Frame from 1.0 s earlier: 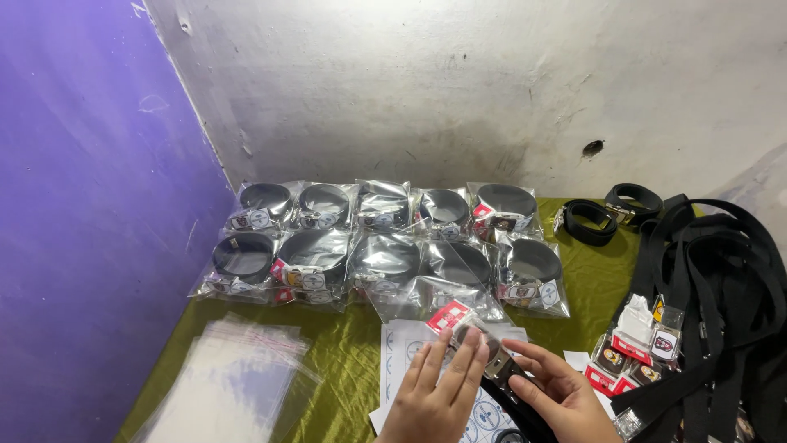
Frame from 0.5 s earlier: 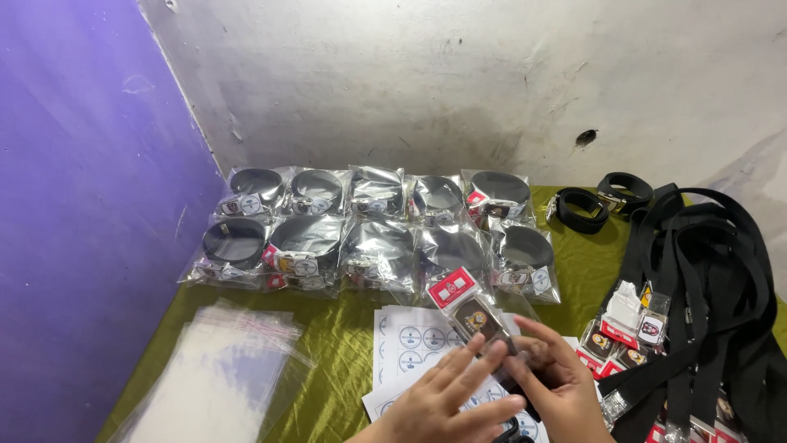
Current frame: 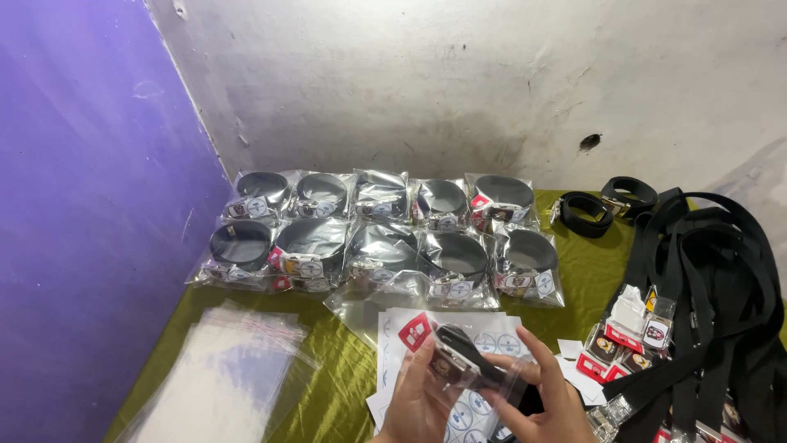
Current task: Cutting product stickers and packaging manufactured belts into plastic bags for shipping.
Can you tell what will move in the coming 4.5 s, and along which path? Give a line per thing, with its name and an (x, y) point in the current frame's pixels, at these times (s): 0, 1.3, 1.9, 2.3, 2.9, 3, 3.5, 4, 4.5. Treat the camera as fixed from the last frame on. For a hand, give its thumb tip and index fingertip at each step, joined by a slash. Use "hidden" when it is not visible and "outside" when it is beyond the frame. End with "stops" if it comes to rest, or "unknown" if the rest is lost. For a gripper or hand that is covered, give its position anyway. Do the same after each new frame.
coiled black belt with red tag in a clear plastic bag: (457, 354) (459, 334) (479, 335) (471, 337) (472, 345) (471, 344) (459, 347) (458, 341) (476, 342)
left hand: (425, 343)/(443, 327) (436, 353)/(435, 313) (482, 413)/(474, 328) (424, 343)/(441, 307) (453, 375)/(450, 323) (451, 370)/(448, 319) (440, 362)/(438, 314) (446, 371)/(450, 317) (461, 387)/(457, 325)
right hand: (490, 404)/(516, 331) (504, 393)/(498, 373) (497, 407)/(490, 384) (498, 401)/(492, 382) (479, 409)/(477, 391) (479, 407)/(478, 392) (494, 406)/(485, 392) (490, 406)/(489, 374) (490, 402)/(494, 384)

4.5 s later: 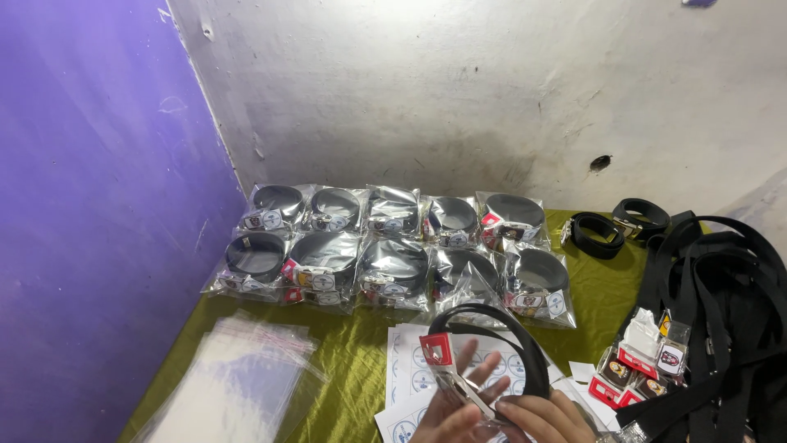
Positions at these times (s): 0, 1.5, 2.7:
coiled black belt with red tag in a clear plastic bag: (486, 362) (473, 357) (445, 381)
left hand: (470, 407)/(467, 344) (403, 356)/(456, 332) (422, 344)/(437, 339)
right hand: (500, 424)/(504, 406) (508, 413)/(503, 389) (496, 429)/(495, 386)

